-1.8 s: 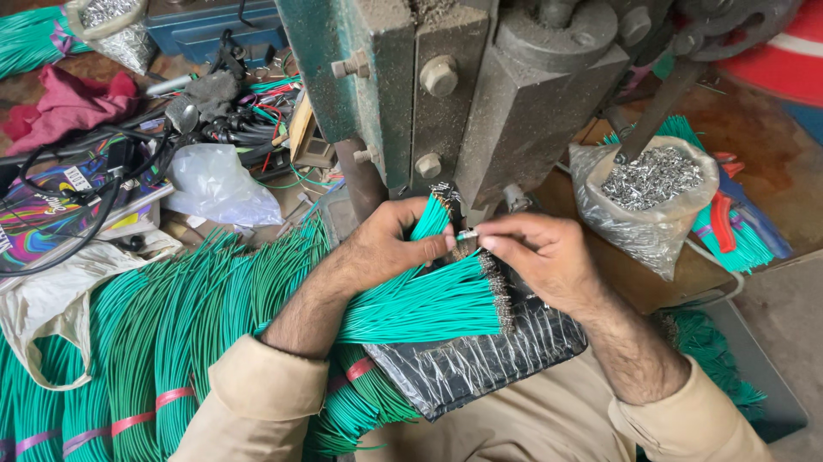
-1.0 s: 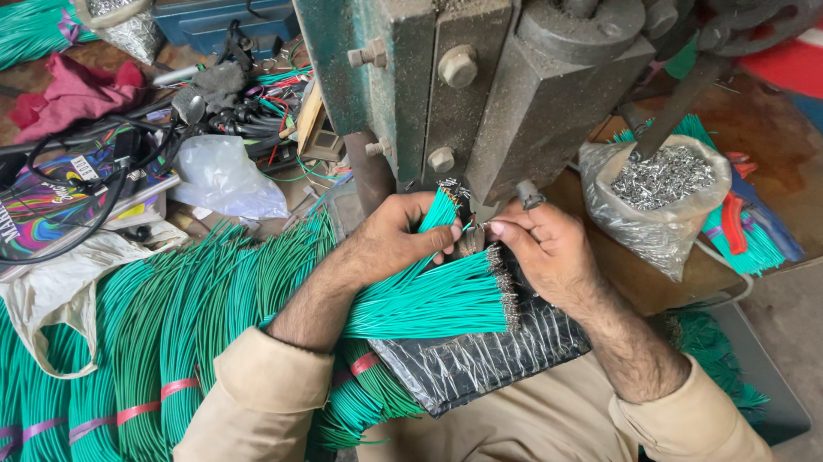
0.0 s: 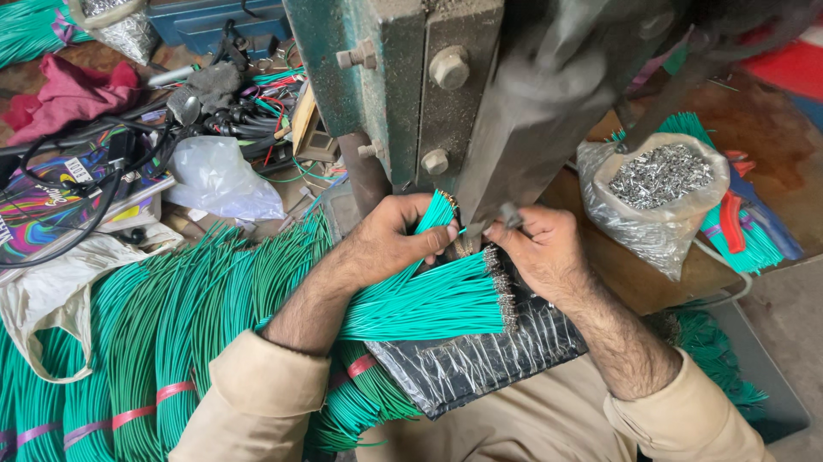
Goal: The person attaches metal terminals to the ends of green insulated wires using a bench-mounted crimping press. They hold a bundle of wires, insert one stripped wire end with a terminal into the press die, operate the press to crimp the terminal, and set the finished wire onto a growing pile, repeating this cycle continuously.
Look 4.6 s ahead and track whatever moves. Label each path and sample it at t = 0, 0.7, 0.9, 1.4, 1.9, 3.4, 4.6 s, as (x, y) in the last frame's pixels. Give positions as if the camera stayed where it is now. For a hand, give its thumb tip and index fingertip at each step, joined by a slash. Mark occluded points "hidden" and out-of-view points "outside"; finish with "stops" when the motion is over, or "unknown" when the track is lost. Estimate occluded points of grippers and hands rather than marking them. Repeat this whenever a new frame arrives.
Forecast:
right hand: (489, 230)/(485, 230) (568, 281)/(562, 266) (539, 277)/(546, 270) (508, 231)/(505, 225) (485, 232)/(481, 228) (538, 253)/(533, 243) (503, 231)/(500, 220)

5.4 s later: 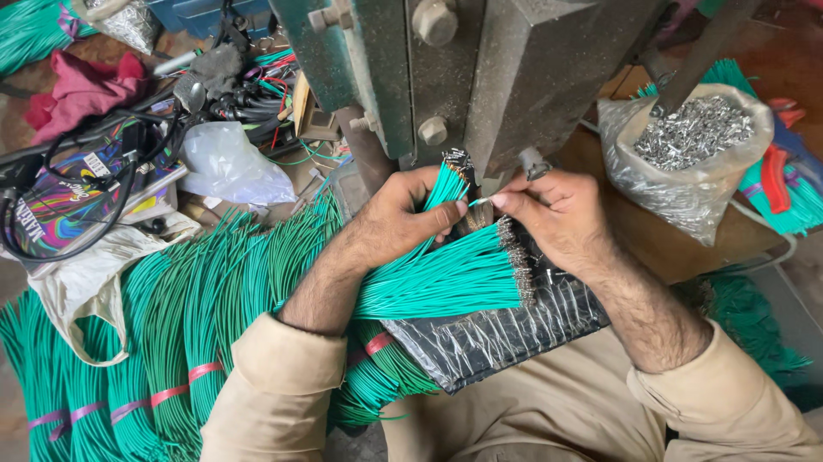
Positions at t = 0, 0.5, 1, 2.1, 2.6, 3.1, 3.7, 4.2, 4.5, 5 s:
left hand: (464, 211)/(459, 213) (465, 211)/(460, 213) (465, 213)/(466, 214) (464, 211)/(460, 212) (467, 214)/(466, 213) (463, 208)/(460, 215) (473, 233)/(469, 212) (466, 215)/(466, 212) stops
right hand: (501, 199)/(499, 196) (500, 204)/(500, 202) (535, 243)/(532, 232) (507, 211)/(499, 200) (546, 223)/(540, 215) (502, 201)/(498, 197) (541, 226)/(531, 217) (531, 202)/(519, 195) (503, 202)/(498, 195) (507, 212)/(499, 203)

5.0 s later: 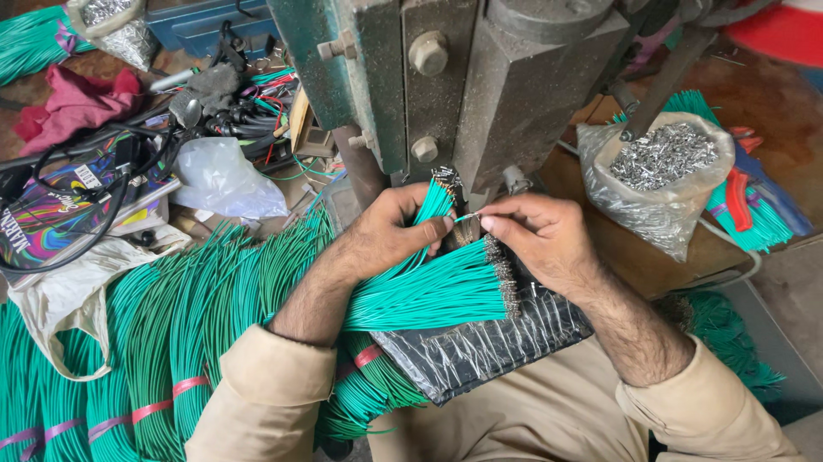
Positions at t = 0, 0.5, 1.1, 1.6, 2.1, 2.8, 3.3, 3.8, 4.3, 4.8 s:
right hand: (493, 227)/(486, 219) (543, 261)/(537, 252) (498, 213)/(493, 205) (487, 218)/(484, 213) (489, 222)/(483, 214) (527, 227)/(525, 218) (488, 218)/(482, 213) (487, 218)/(486, 214) (618, 168)/(623, 152) (667, 139)/(664, 128)

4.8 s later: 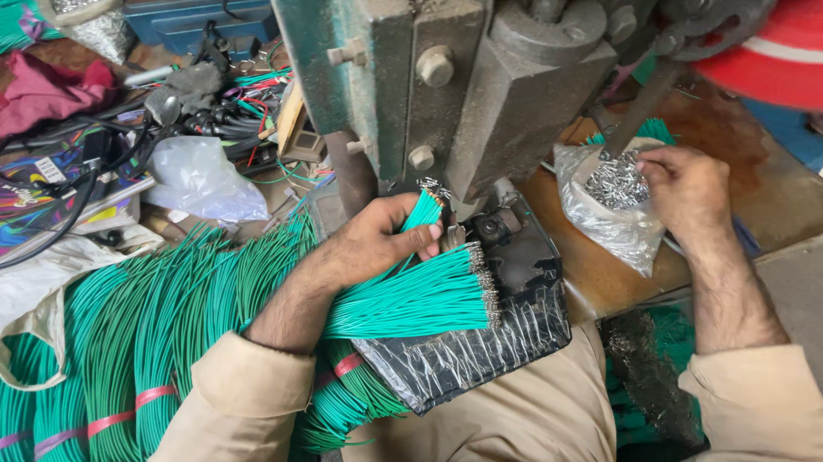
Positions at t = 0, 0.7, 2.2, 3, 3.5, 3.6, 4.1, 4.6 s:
bundle of green wires with stripped ends: (422, 217) (427, 240) (422, 216) stops
bunch of green wires with crimped terminals: (414, 299) (416, 323) stops
left hand: (442, 234)/(439, 238) (444, 262)/(439, 256) (442, 233)/(438, 238) stops
right hand: (635, 161)/(633, 151) (535, 271)/(521, 264) (472, 230)/(467, 226) (482, 217)/(483, 205) (517, 269)/(518, 254) (513, 268)/(515, 254) (506, 224)/(495, 220) (469, 228)/(465, 225)

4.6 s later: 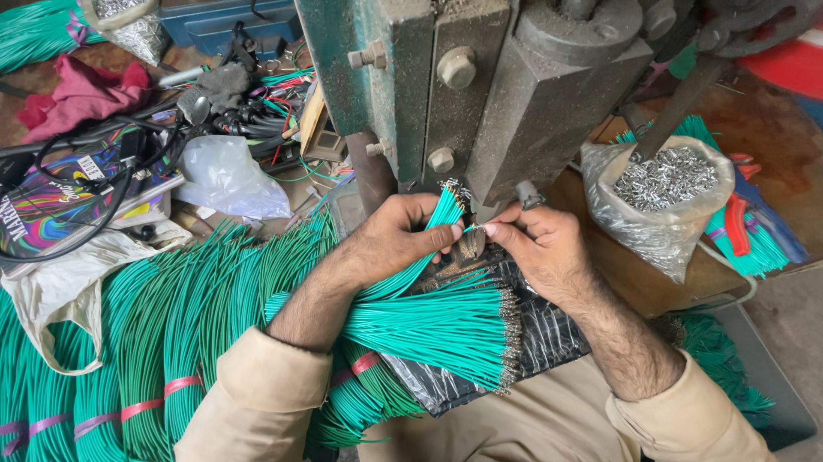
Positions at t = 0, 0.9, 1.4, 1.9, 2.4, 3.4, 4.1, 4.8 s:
right hand: (490, 229)/(486, 226) (551, 271)/(551, 257) (513, 231)/(503, 221) (493, 230)/(488, 224) (535, 257)/(524, 248) (492, 230)/(487, 227) (550, 267)/(539, 253) (502, 228)/(497, 224)

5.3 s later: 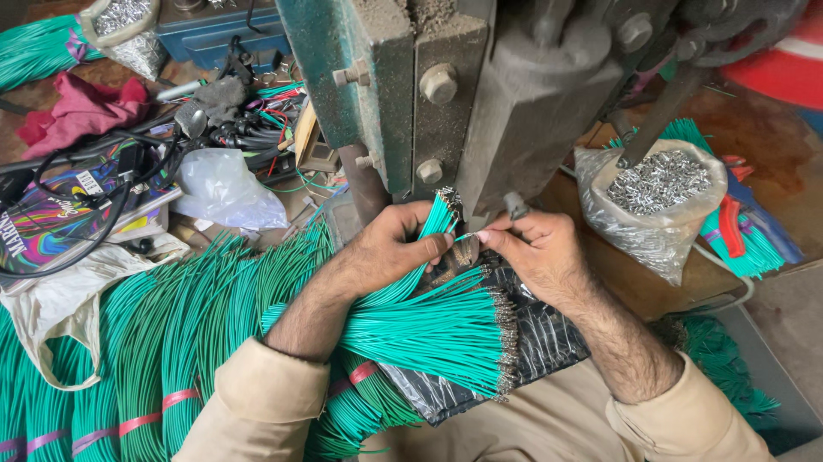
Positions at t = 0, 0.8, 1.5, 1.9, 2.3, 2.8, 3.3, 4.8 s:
right hand: (486, 239)/(482, 234) (532, 246)/(525, 238) (486, 237)/(483, 233) (503, 256)/(494, 246) (537, 256)/(533, 248) (486, 238)/(483, 233) (499, 251)/(490, 242) (506, 257)/(497, 248)

